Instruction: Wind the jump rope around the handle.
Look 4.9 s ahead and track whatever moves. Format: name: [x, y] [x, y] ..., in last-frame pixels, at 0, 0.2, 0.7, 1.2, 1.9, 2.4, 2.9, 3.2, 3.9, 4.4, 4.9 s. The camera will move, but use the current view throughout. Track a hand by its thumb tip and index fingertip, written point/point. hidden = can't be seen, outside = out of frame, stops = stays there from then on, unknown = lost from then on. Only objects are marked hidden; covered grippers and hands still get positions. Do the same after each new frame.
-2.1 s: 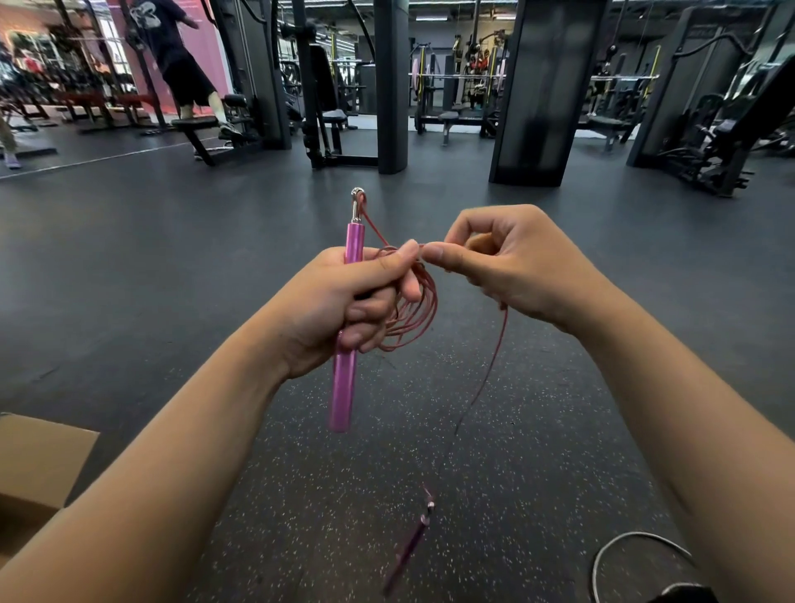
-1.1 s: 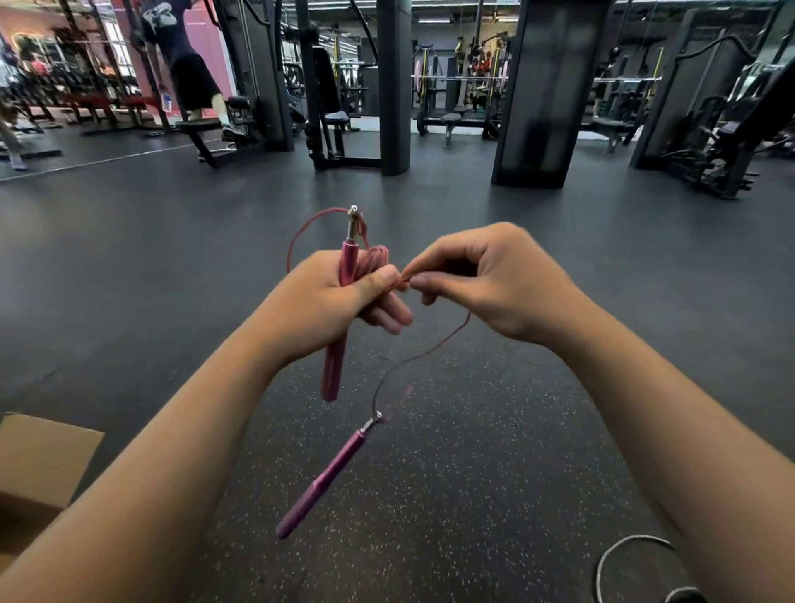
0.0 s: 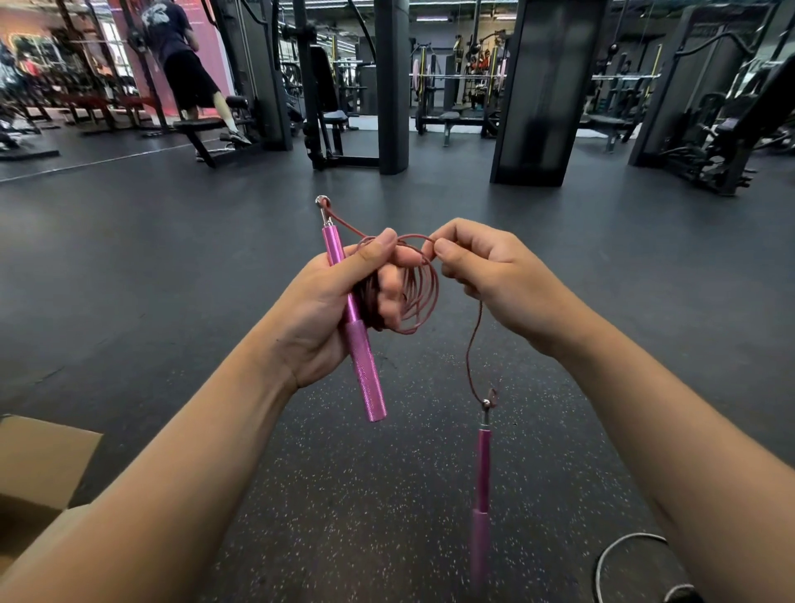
pink jump rope: [404, 286] [409, 274] [381, 253] [390, 313] [416, 326] [413, 320] [411, 319] [407, 317] [393, 325] [297, 330] [5, 424]
left hand: [392, 229]/[409, 262] [380, 209]/[395, 237] [400, 248]/[411, 252] [433, 301]/[419, 343] [410, 300]/[387, 320] [399, 290]/[372, 311] [407, 289]/[389, 312] [409, 287]/[405, 293] [383, 301]/[375, 306] [274, 295]/[271, 298] outside
right hand: [434, 245]/[426, 263] [431, 247]/[428, 266] [389, 325]/[366, 329] [428, 311]/[431, 291] [421, 291]/[416, 289] [415, 305]/[393, 283] [412, 304]/[404, 313] [424, 297]/[419, 312] [411, 295]/[403, 308] [312, 307]/[299, 316] [31, 393]/[32, 406]

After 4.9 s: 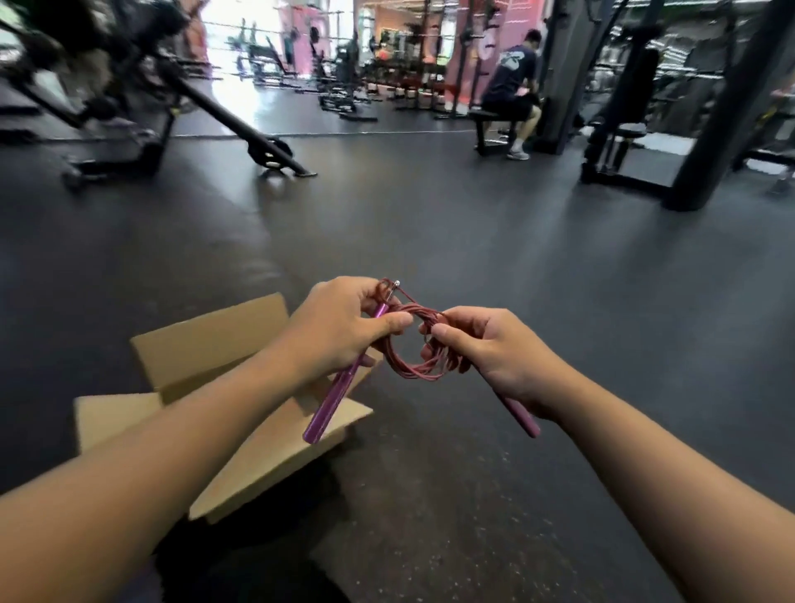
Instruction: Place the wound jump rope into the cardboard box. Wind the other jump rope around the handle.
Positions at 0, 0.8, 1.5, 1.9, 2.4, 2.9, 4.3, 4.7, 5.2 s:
pink jump rope: [416, 343] [238, 371] [247, 405] [257, 414] [254, 420] [253, 417] [304, 408] stops
left hand: [410, 318]/[401, 313] [228, 358]/[219, 358] [238, 403]/[230, 408] [244, 410]/[233, 415] [242, 414]/[228, 421] [245, 411]/[228, 420] [241, 403]/[234, 400] [323, 348]/[325, 341] [759, 484]/[755, 464]
right hand: [438, 328]/[428, 336] [251, 356]/[248, 360] [246, 394]/[248, 399] [257, 403]/[267, 396] [257, 409]/[266, 403] [256, 404]/[265, 402] [269, 386]/[269, 385] [355, 351]/[355, 349] outside/[794, 496]

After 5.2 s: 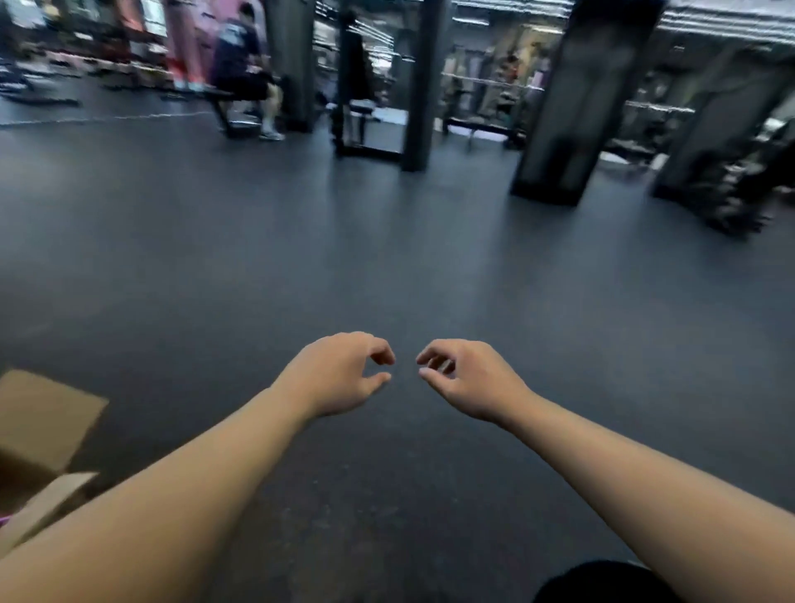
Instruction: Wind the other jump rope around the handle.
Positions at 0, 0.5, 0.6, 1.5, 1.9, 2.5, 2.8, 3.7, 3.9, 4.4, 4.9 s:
gray jump rope with white handle: hidden outside outside outside outside [741, 388] [671, 337] [632, 274] [594, 261] [579, 262] [553, 352]
left hand: [393, 373]/[394, 358] [770, 573]/[764, 555] outside outside outside [692, 330]/[671, 315] [616, 284]/[594, 281] [570, 269]/[573, 293] [565, 255]/[576, 273] [583, 264]/[531, 229] [620, 341]/[603, 316]
right hand: [420, 373]/[419, 369] outside outside outside outside [701, 339]/[684, 332] [659, 288]/[646, 290] [670, 295]/[624, 287] [638, 309]/[594, 297] [643, 299]/[612, 293] [625, 312]/[607, 306]

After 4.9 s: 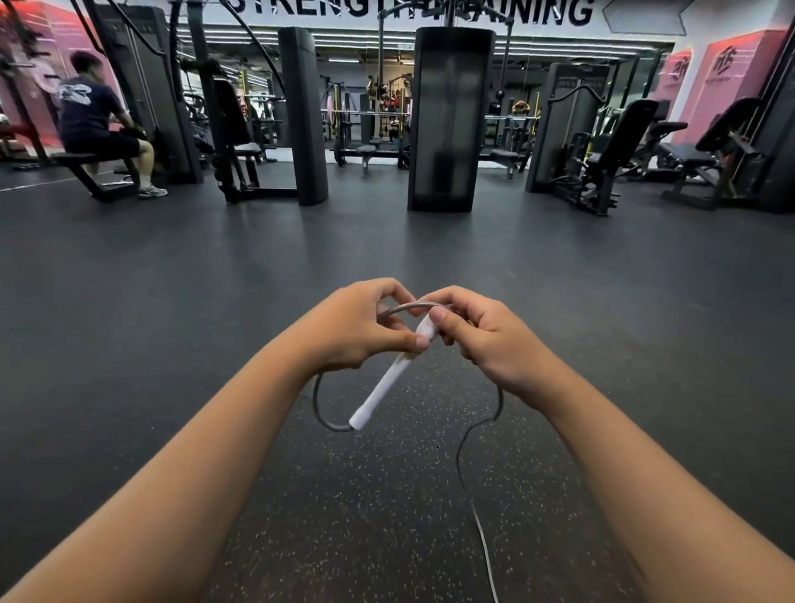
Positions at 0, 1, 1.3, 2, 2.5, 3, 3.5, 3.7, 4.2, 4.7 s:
gray jump rope with white handle: [395, 361] [405, 293] [415, 337] [383, 286] [407, 274] [389, 379] [403, 336] [396, 293] [411, 294] [432, 365]
left hand: [432, 338]/[422, 317] [363, 251]/[341, 238] [417, 291]/[423, 314] [350, 232]/[362, 265] [385, 263]/[391, 270] [431, 387]/[424, 357] [422, 300]/[420, 300] [379, 245]/[384, 264] [386, 243]/[358, 233] [442, 329]/[437, 334]
right hand: [435, 309]/[422, 306] [433, 296]/[425, 321] [423, 310]/[428, 310] [486, 265]/[462, 312] [434, 289]/[433, 305] [416, 362]/[432, 343] [455, 265]/[447, 298] [459, 270]/[436, 315] [437, 272]/[432, 295] [426, 302]/[434, 304]

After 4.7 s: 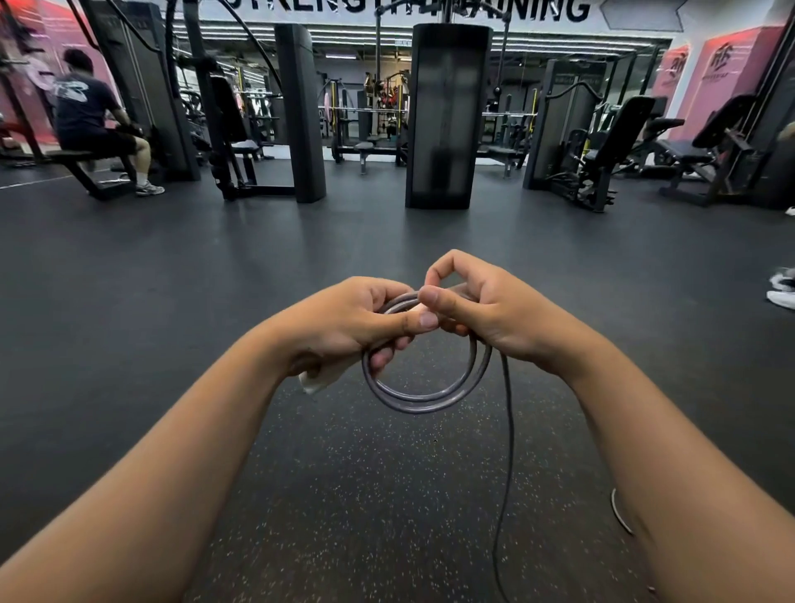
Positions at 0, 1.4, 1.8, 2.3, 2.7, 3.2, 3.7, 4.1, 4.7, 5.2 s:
gray jump rope with white handle: [425, 354] [385, 330] [395, 359] [403, 273] [399, 261] [400, 344] [394, 349] [401, 275] [385, 254] [399, 363]
left hand: [434, 320]/[430, 325] [407, 319]/[404, 252] [429, 368]/[425, 346] [370, 224]/[385, 242] [366, 234]/[374, 248] [422, 351]/[412, 316] [426, 296]/[400, 326] [345, 213]/[368, 257] [362, 230]/[374, 256] [433, 385]/[424, 351]
right hand: [418, 294]/[427, 296] [421, 329]/[439, 331] [414, 325]/[429, 310] [489, 239]/[454, 301] [425, 262]/[419, 269] [403, 323]/[412, 307] [439, 295]/[454, 300] [469, 268]/[451, 312] [407, 294]/[417, 300] [428, 359]/[444, 350]

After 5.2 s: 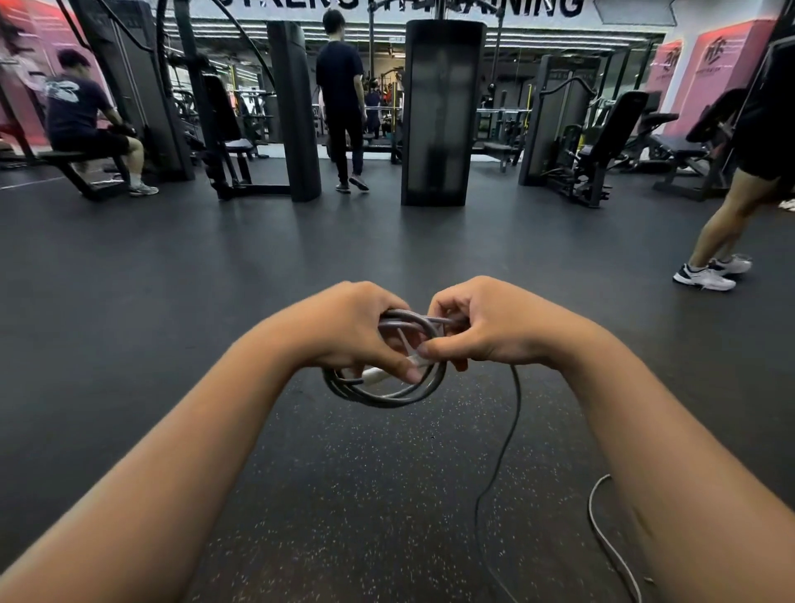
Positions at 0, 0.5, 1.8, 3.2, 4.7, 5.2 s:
gray jump rope with white handle: [391, 361] [400, 316] [404, 337] [396, 275] [407, 281] [431, 312]
left hand: [425, 383]/[416, 348] [408, 284]/[411, 291] [413, 334]/[409, 276] [385, 257]/[368, 214] [394, 249]/[389, 265] [397, 265]/[338, 181]
right hand: [421, 356]/[437, 347] [491, 219]/[458, 282] [403, 300]/[411, 302] [417, 313]/[429, 313] [423, 264]/[414, 282] [432, 286]/[431, 308]

